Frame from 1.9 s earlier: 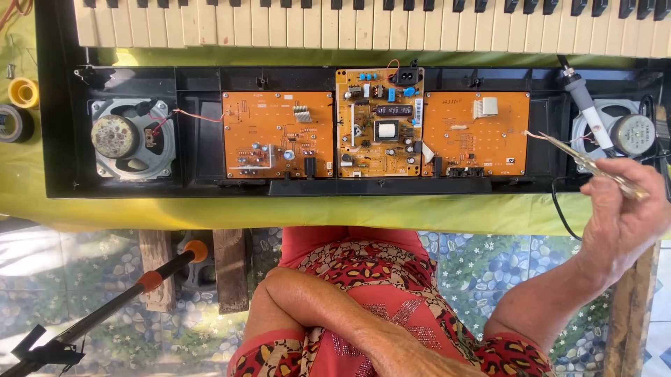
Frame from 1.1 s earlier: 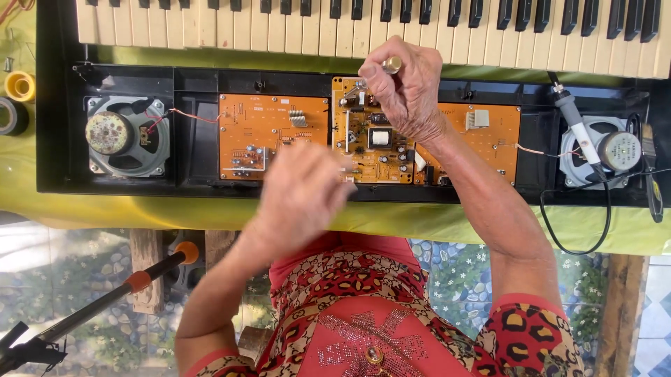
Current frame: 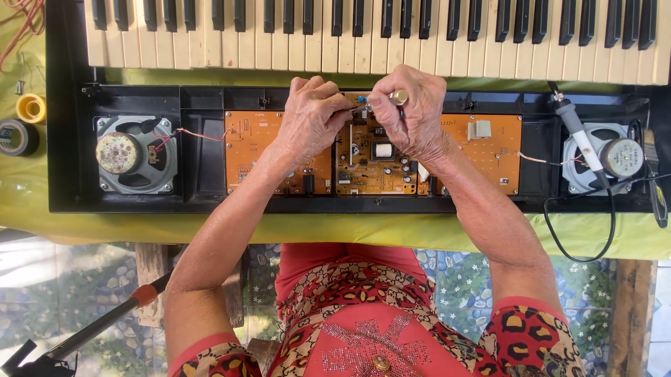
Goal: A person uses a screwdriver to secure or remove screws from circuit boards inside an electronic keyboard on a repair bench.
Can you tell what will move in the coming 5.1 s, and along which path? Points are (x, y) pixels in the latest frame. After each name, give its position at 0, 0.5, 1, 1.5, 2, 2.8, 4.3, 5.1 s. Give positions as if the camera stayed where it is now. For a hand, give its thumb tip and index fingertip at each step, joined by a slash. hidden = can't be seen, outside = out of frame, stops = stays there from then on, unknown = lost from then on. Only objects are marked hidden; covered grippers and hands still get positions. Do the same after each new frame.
clear-handled tester screwdriver with brass cap: (384, 102) (390, 98) (425, 86) (400, 94) (383, 97) (383, 109) (343, 126) (360, 112)
left hand: (350, 111)/(350, 107) (348, 107)/(348, 107) (360, 106)/(360, 107) (351, 108)/(350, 104) (353, 107)/(347, 109) (286, 150)/(278, 129) (286, 181)/(266, 161) (305, 134)/(301, 124)
right hand: (375, 91)/(380, 98) (385, 87)/(388, 93) (427, 72)/(426, 80) (394, 82)/(400, 93) (372, 84)/(385, 94) (393, 111)/(391, 105) (339, 125)/(341, 119) (359, 106)/(363, 108)

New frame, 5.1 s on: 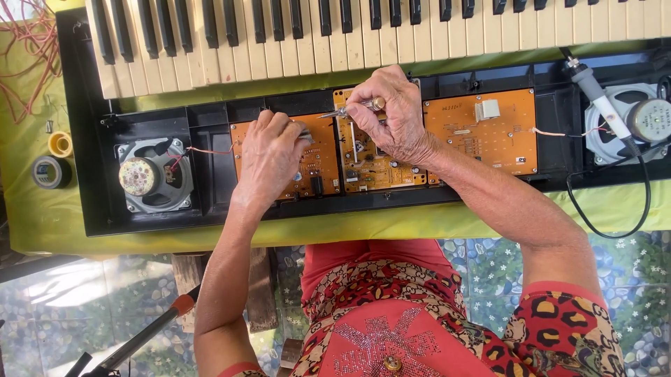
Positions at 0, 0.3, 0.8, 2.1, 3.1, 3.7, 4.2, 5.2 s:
clear-handled tester screwdriver with brass cap: (351, 110) (355, 109) (357, 106) (351, 109) (328, 162) (304, 158) (290, 148) (316, 139)
left hand: (305, 137)/(299, 129) (298, 136)/(302, 129) (305, 136)/(304, 132) (290, 134)/(301, 133) (269, 194)/(264, 194) (271, 190)/(270, 195) (271, 183)/(268, 192) (284, 167)/(278, 165)
right hand: (349, 104)/(354, 106) (352, 99)/(359, 105) (351, 94)/(358, 102) (347, 100)/(357, 102) (321, 174)/(324, 160) (296, 166)/(297, 153) (274, 155)/(289, 143) (296, 142)/(313, 138)

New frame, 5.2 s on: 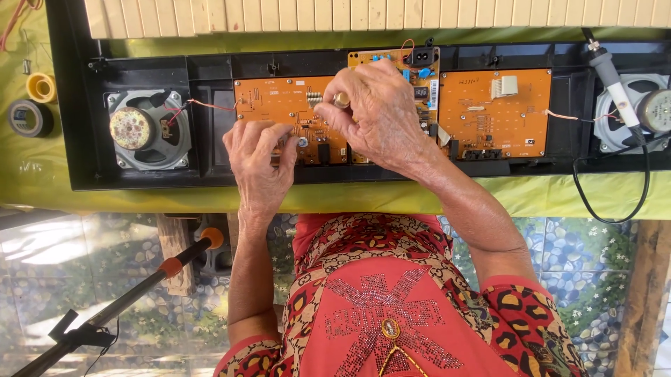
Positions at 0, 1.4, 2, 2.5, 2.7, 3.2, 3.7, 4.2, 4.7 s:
clear-handled tester screwdriver with brass cap: (335, 101) (227, 61) (226, 60) (206, 52) (200, 56) (192, 47) (180, 45) (177, 47) hidden
left hand: (295, 129)/(289, 126) (217, 76)/(226, 28) (218, 76)/(228, 33) (209, 76)/(222, 72) (212, 74)/(221, 77) (222, 60)/(220, 83) (208, 70)/(214, 81) (213, 64)/(208, 84) (213, 63)/(210, 80)
right hand: (314, 102)/(332, 98) (206, 77)/(219, 56) (206, 75)/(218, 54) (187, 66)/(202, 53) (191, 56)/(193, 51) (186, 62)/(196, 35) (199, 48)/(173, 36) (189, 46)/(164, 36) (198, 37)/(176, 32)

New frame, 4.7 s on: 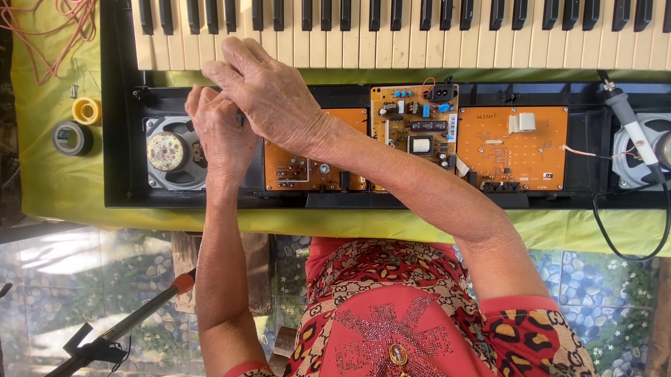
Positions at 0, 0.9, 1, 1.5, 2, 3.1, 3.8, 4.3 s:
clear-handled tester screwdriver with brass cap: hidden hidden hidden hidden hidden (311, 87) (328, 82) (338, 82)
left hand: (248, 99)/(245, 114) (247, 102)/(238, 118) (246, 105)/(235, 120) (246, 97)/(245, 79) (253, 99)/(253, 72) (255, 106)/(251, 113) (262, 112)/(260, 99) (266, 92)/(259, 81)
right hand: (240, 79)/(223, 76) (239, 72)/(232, 66) (249, 78)/(235, 75) (242, 91)/(216, 71) (248, 93)/(219, 73) (319, 67)/(317, 64) (339, 69)/(338, 72) (333, 78)/(336, 74)

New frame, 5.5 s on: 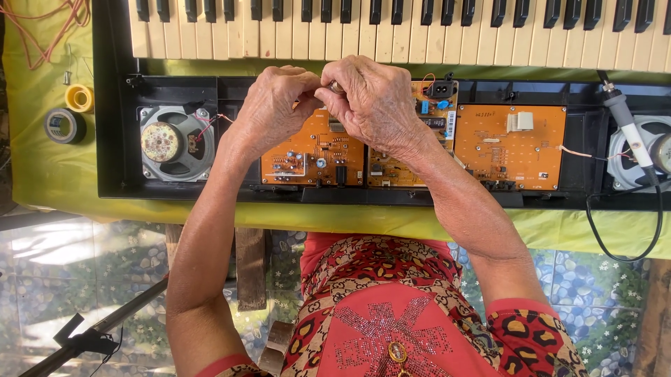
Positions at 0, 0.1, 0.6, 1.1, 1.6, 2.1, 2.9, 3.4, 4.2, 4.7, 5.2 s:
clear-handled tester screwdriver with brass cap: (329, 86) (329, 86) (327, 86) (325, 80) (316, 76) (311, 81) (306, 84) (303, 85) (315, 82) (344, 67) (391, 68)
left hand: (309, 94)/(310, 102) (312, 92)/(312, 99) (314, 93)/(311, 101) (318, 92)/(306, 104) (316, 89)/(311, 93) (301, 91)/(305, 97) (305, 91)/(300, 109) (304, 96)/(301, 105) (306, 99)/(303, 106) (304, 97)/(301, 102) (263, 82)/(264, 84)
right hand: (318, 85)/(331, 85) (317, 86)/(329, 84) (315, 85)/(329, 83) (307, 92)/(325, 74) (299, 85)/(308, 74) (295, 81)/(299, 70) (298, 91)/(289, 64) (299, 90)/(290, 59) (314, 83)/(301, 67) (349, 60)/(345, 58) (405, 58)/(411, 43)

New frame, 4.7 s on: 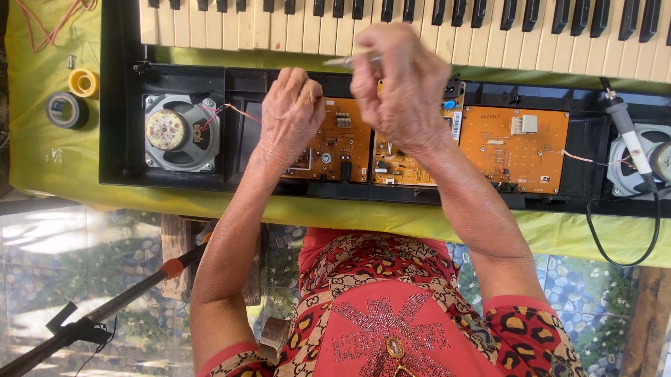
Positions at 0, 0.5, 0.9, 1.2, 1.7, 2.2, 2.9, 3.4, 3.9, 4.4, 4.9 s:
clear-handled tester screwdriver with brass cap: (359, 60) (406, 63) (416, 78) (404, 97) (401, 94) (381, 102) hidden hidden hidden hidden hidden
left hand: (312, 91)/(309, 96) (271, 74)/(272, 76) (327, 79)/(327, 76) (374, 100)/(378, 94) (371, 99)/(377, 95) (358, 96)/(385, 99) (380, 87)/(367, 98) (386, 91)/(377, 80) (389, 89)/(373, 89) (369, 87)/(380, 77) (378, 84)/(382, 84)
right hand: (364, 53)/(360, 51) (420, 54)/(427, 38) (432, 65)/(437, 53) (411, 89)/(415, 75) (407, 90)/(410, 74) (403, 94)/(396, 98) (379, 80)/(387, 47) (357, 44)/(370, 62) (312, 60)/(321, 12) (291, 94)/(292, 21) (292, 73)/(296, 26)

